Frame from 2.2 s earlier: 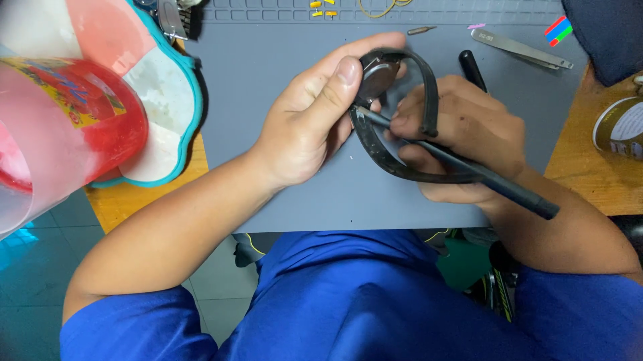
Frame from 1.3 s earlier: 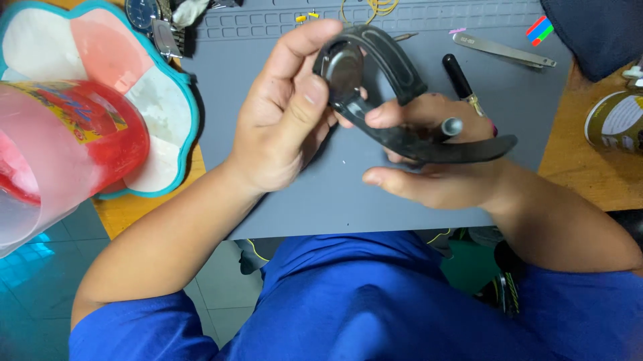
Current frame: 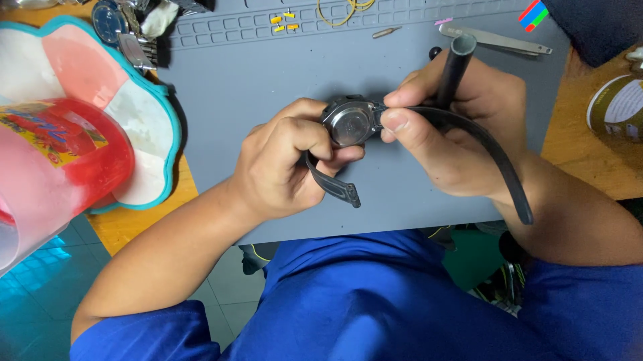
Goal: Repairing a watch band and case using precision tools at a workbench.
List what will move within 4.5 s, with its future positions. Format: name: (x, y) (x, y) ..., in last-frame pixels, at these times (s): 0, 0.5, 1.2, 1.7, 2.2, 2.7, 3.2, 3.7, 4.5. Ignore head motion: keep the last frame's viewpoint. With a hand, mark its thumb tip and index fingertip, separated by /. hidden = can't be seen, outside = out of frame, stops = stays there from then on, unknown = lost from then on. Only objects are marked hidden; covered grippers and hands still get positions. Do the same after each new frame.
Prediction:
black wristwatch with rubber strap: (351, 122) (349, 122) (343, 117) (342, 117) (338, 119) (340, 116) (341, 125) (345, 118) (356, 88)
dark gray precision screwdriver: (451, 80) (451, 85) (444, 84) (444, 88) (422, 134) (446, 140) (451, 159) (467, 113) (473, 41)
left hand: (352, 146)/(322, 151) (347, 143)/(316, 154) (342, 138)/(313, 144) (342, 138)/(310, 145) (338, 140)/(311, 155) (344, 133)/(329, 97) (340, 139)/(338, 108) (347, 137)/(339, 101) (342, 122)/(332, 55)
right hand: (391, 113)/(401, 101) (387, 117)/(402, 109) (382, 108)/(398, 103) (381, 110)/(396, 105) (374, 122)/(385, 113) (382, 132)/(401, 114) (382, 149)/(392, 134) (396, 130)/(414, 109) (408, 79)/(425, 61)

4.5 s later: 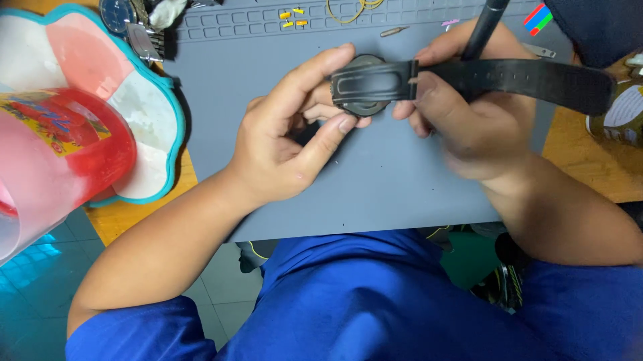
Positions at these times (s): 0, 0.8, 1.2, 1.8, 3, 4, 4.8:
black wristwatch with rubber strap: (364, 85) (356, 109) (324, 69) (287, 8) (317, 83) (340, 80) (366, 117)
dark gray precision screwdriver: (478, 40) (481, 50) (527, 34) outside (414, 150) stops
left hand: (349, 118)/(342, 52) (346, 150)/(326, 98) (317, 108)/(299, 74) (301, 80)/outside (312, 84)/(315, 66) (339, 100)/(337, 70) (384, 134)/(375, 97)
right hand: (414, 77)/(430, 60) (424, 100)/(424, 81) (474, 52)/(464, 46) outside outside unknown

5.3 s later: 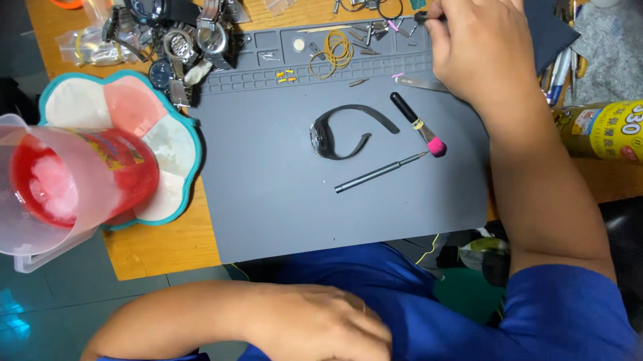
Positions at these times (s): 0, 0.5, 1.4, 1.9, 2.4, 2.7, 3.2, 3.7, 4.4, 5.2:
navy cleaning cloth: (548, 30) (548, 30) (548, 30) (506, 26) (340, 70) (337, 75) (346, 96) (347, 90) (353, 94) (357, 98)
small black strap keeper loop: (421, 17) (412, 73) (356, 121) (347, 114) (361, 125) (361, 123) (361, 119) (360, 117) (363, 132) hidden
left hand: (360, 351)/(350, 353) outside (353, 130)/(346, 118) (338, 117)/(337, 103) (352, 128)/(356, 115) (353, 123)/(361, 107) (354, 119)/(356, 111) (349, 118)/(356, 107) (347, 130)/(359, 124) (352, 142)/(364, 131)
right hand: (435, 27)/(437, 20) (423, 75)/(431, 77) (429, 80)/(407, 56) (511, 29)/(502, 32) (385, 130)/(376, 132) (368, 132)/(374, 95) (373, 130)/(379, 112) (371, 118)/(373, 111) (361, 137)/(380, 136) (356, 149)/(381, 139)

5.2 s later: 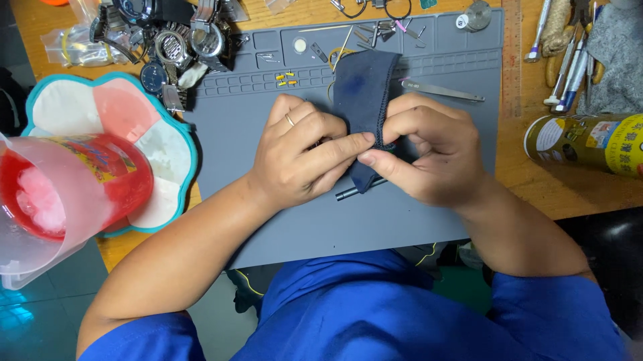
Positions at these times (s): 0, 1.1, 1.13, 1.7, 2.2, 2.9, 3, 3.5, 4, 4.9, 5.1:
navy cleaning cloth: (364, 102) (385, 103) (389, 103) (375, 114) (367, 115) (367, 123) (366, 120) (366, 118) (366, 113) (311, 92) (314, 94)
small black strap keeper loop: hidden (382, 141) (381, 143) (385, 138) (374, 146) (361, 152) (360, 153) (366, 141) (359, 132) (291, 82) (294, 86)
left hand: (356, 146)/(369, 135) (353, 144)/(356, 130) (351, 143)/(355, 128) (355, 152)/(368, 132) (371, 156)/(367, 140) (351, 150)/(354, 142) (353, 151)/(355, 142) (352, 143)/(357, 132) (349, 136)/(355, 119) (286, 85)/(274, 84) (289, 90)/(276, 86)
right hand: (359, 152)/(386, 143) (379, 150)/(402, 149) (378, 151)/(402, 150) (387, 147)/(402, 137) (382, 147)/(398, 151) (363, 163)/(381, 153) (361, 163)/(379, 149) (368, 153)/(387, 143) (370, 137)/(379, 135) (396, 138)/(387, 138) (399, 137)/(395, 145)

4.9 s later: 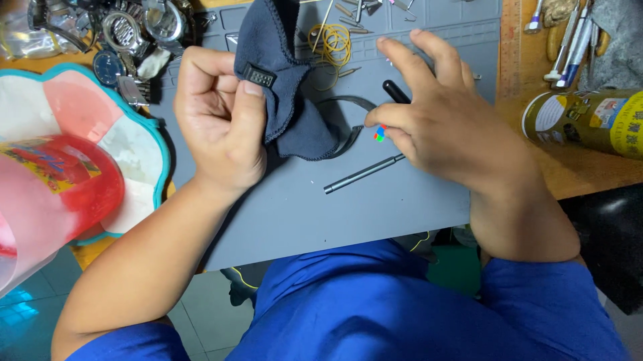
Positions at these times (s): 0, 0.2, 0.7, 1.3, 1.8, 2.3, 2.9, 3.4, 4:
black wristwatch with rubber strap: (347, 122) (347, 122) (347, 122) (347, 122) (347, 122) (298, 135) (296, 129) (299, 148) (296, 155)
navy cleaning cloth: (279, 88) (284, 90) (317, 90) (314, 99) (183, 125) (183, 138) stops
small black strap keeper loop: (258, 75) (263, 79) (300, 95) (387, 100) (386, 78) (379, 67) (375, 181) (344, 141) (338, 149)
left hand: (253, 79)/(239, 79) (257, 85)/(243, 81) (295, 103)/(281, 92) (292, 124)/(291, 111) (209, 178)/(215, 164) (323, 143)/(286, 109) (288, 123)/(297, 104) (299, 143)/(298, 134) (295, 152)/(301, 143)
right hand: (387, 127)/(378, 127) (390, 127)/(386, 135) (448, 8)/(453, 0) (382, 116)/(405, 90) (378, 85)/(386, 61) (377, 72)/(376, 47) (377, 184)/(366, 157) (344, 153)/(334, 129) (344, 163)/(332, 135)

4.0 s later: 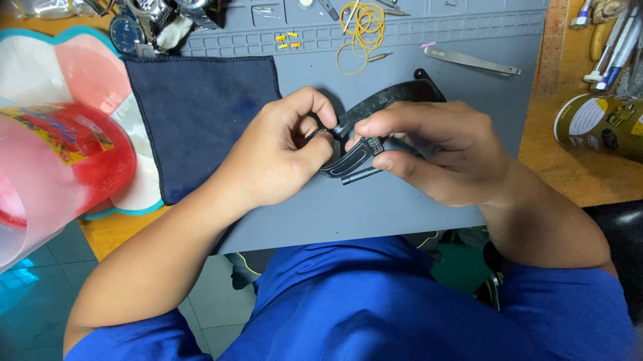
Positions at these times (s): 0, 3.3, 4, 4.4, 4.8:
black wristwatch with rubber strap: (328, 148) (343, 140) (320, 137) (317, 138) (316, 144)
small black strap keeper loop: (373, 144) (332, 140) hidden hidden hidden
left hand: (320, 141)/(328, 133) (357, 147)/(349, 119) (342, 145)/(338, 133) (345, 145)/(341, 132) (341, 143)/(347, 142)
right hand: (378, 160)/(368, 128) (469, 7)/(482, 22) (379, 134)/(374, 140) (365, 134)/(371, 117) (363, 143)/(373, 119)

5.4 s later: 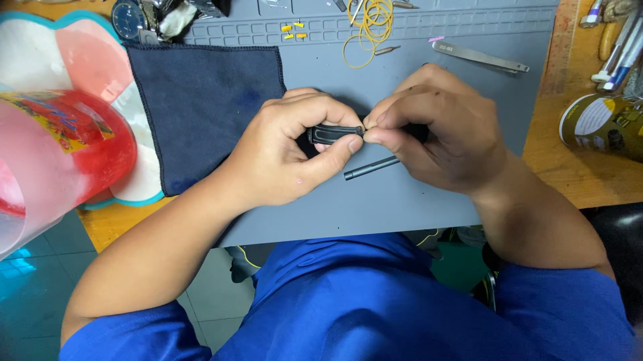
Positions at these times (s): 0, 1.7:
black wristwatch with rubber strap: (330, 134) (317, 112)
small metal buckle pin: (364, 129) (341, 103)
left hand: (359, 140)/(355, 135) (334, 107)/(333, 115)
right hand: (370, 134)/(380, 123) outside

